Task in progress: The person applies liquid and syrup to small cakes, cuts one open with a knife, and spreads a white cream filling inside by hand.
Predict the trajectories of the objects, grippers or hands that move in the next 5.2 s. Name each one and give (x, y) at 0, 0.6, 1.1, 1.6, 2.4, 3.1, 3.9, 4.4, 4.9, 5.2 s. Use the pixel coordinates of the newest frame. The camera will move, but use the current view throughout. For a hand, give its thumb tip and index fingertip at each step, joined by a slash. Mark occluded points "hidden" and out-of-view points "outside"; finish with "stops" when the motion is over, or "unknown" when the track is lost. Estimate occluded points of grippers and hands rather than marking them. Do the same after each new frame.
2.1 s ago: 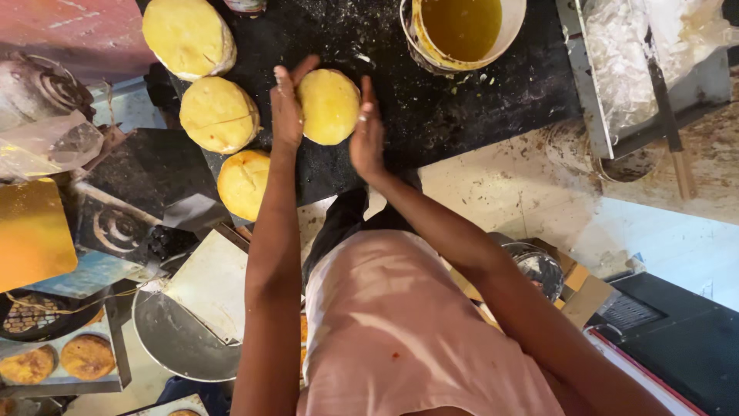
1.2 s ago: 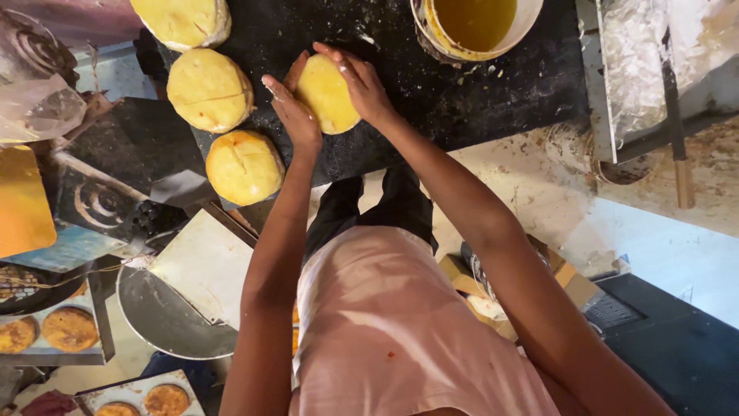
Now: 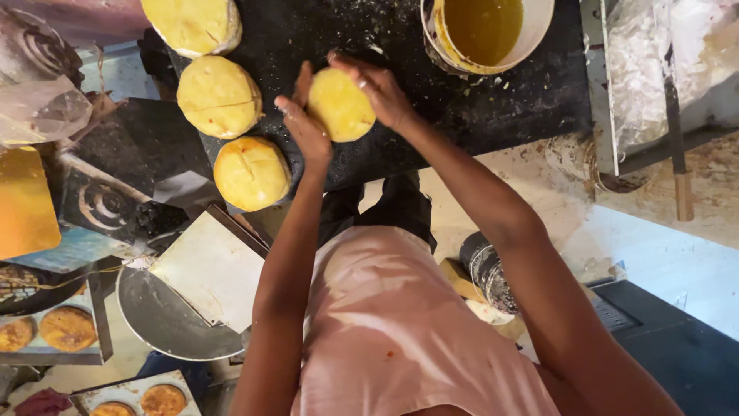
small round yellow cake: (342, 104) (339, 105) (333, 102) (330, 98) (322, 105) (311, 95) (289, 99) stops
orange syrup bottle: hidden hidden hidden hidden hidden hidden outside outside outside (200, 6)
left hand: (282, 99)/(308, 71) (333, 102)/(327, 71) (276, 91)/(295, 66) (265, 92)/(286, 65) (270, 75)/(289, 59) (263, 80)/(279, 63) (365, 86)/(345, 44) (365, 76)/(366, 46) outside (208, 57)/outside
right hand: (357, 72)/(336, 59) outside (327, 52)/(334, 76) (339, 31)/(323, 22) (315, 65)/(301, 62) (328, 63)/(312, 50) (420, 10)/outside unknown

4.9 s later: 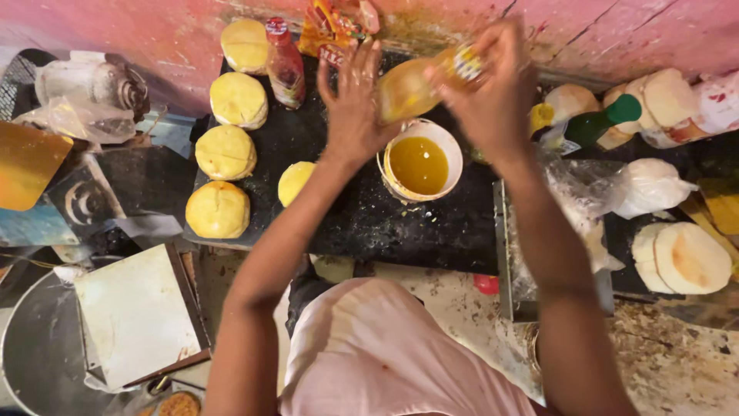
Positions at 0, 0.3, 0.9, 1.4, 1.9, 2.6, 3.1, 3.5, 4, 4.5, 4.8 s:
orange syrup bottle: (421, 84) (282, 106) (70, 41) (128, 63) (97, 88) (112, 83) (73, 37) (79, 37) (115, 64) (103, 91) (97, 89)
left hand: (403, 129)/(371, 57) (270, 131)/(269, 73) (75, 41)/(81, 17) (137, 93)/(121, 43) (120, 116)/(85, 81) (127, 112)/(101, 66) (55, 39)/(70, 27) (58, 45)/(69, 35) (126, 95)/(99, 50) (119, 122)/(83, 87) (115, 114)/(83, 80)
right hand: (437, 75)/(475, 56) (357, 134)/(359, 105) (213, 121)/(221, 108) (184, 83)/(185, 59) (201, 125)/(207, 89) (166, 115)/(169, 87) (170, 112)/(195, 115) (158, 112)/(179, 118) (165, 92)/(182, 55) (209, 128)/(217, 85) (192, 126)/(204, 89)

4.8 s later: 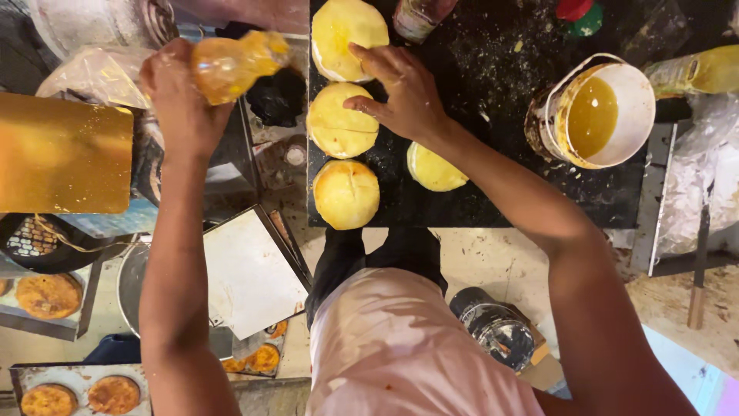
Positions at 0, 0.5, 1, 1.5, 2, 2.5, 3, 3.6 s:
orange syrup bottle: (219, 69) (253, 44) (234, 29) (234, 28) (216, 42) (264, 62) (251, 60) (535, 154)
left hand: (230, 91)/(193, 54) (237, 43)/(244, 25) (226, 57)/outside (240, 54)/(198, 9) (233, 66)/(184, 23) (255, 84)/(247, 35) (280, 90)/(232, 37) (522, 181)/(544, 130)
right hand: (350, 113)/(356, 55) (343, 140)/(369, 132) (314, 101)/(316, 61) (322, 22)/outside unknown

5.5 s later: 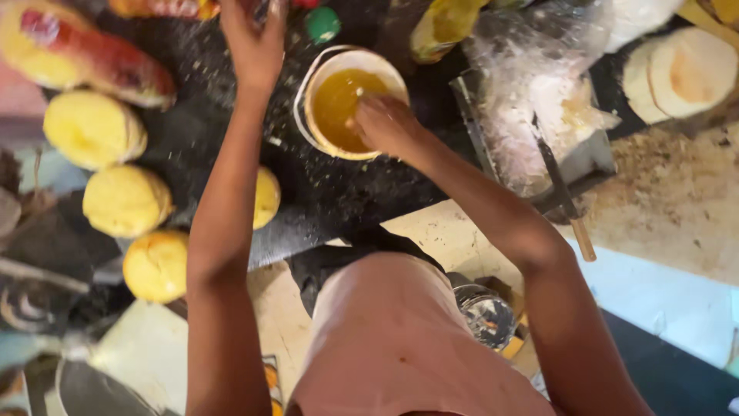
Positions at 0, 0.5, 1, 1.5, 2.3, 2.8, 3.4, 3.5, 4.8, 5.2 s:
small round yellow cake: (261, 196) (261, 196) (239, 214) (235, 231) (219, 225) stops
red syrup bottle: (106, 60) (106, 60) (106, 60) (106, 60) (106, 60) (115, 92) (88, 208) (83, 210) (110, 185) (123, 203)
left hand: (266, 26)/(229, 1) (168, 241)/(164, 218) (172, 228)/(195, 196) (174, 224)/(199, 199) (167, 113)/(88, 109) (125, 113)/(54, 82) (35, 233)/(25, 209) (36, 234)/(27, 213) (87, 209)/(53, 195) (93, 215)/(86, 200)
right hand: (351, 128)/(361, 129) (335, 146)/(333, 130) (264, 214)/(262, 192) (246, 212)/(242, 190) (237, 178)/(237, 172) (202, 179)/(167, 138) (216, 248)/(236, 234) (214, 251)/(236, 239) (223, 271)/(217, 227) (207, 269)/(194, 235)

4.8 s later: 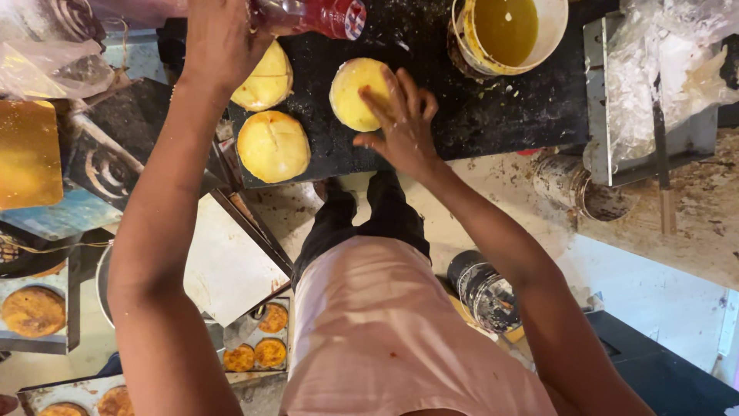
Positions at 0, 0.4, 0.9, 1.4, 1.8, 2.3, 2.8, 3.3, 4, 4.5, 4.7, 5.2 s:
small round yellow cake: (363, 95) (363, 95) (363, 95) (363, 95) (363, 95) (363, 95) (363, 95) (363, 95) (342, 75) outside outside outside
red syrup bottle: (294, 12) (308, 29) (315, 29) (326, 20) (300, 17) (295, 19) outside outside outside stops
left hand: (265, 30)/outside (280, 33)/(290, 7) (288, 28)/(299, 4) (295, 23)/(303, 6) (271, 20)/outside (268, 53)/outside (352, 2)/outside outside (324, 95)/(305, 75) outside outside outside
right hand: (355, 144)/(363, 96) (375, 118)/(385, 72) (369, 124)/(387, 79) (365, 136)/(368, 82) (387, 108)/(402, 60) (362, 149)/(377, 90) (405, 90)/(400, 83) (459, 64)/(459, 58) (347, 111)/(365, 45) (309, 20)/outside outside outside

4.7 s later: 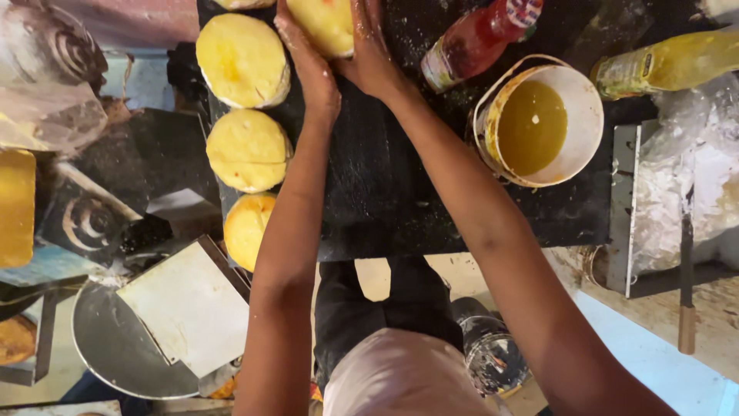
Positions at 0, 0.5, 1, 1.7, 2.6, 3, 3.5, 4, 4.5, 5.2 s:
small round yellow cake: (322, 18) outside stops
plain browned sponge cake: hidden hidden hidden outside outside outside outside outside outside (659, 107)
left hand: (282, 27)/outside (263, 23)/outside (399, 167)/(398, 140) (577, 211)/(592, 208) (692, 221)/(727, 211) (734, 204)/outside (736, 202)/outside outside (703, 216)/outside (627, 166)/(607, 118)
right hand: (330, 57)/outside outside (424, 140)/(420, 124) outside outside outside outside outside outside outside

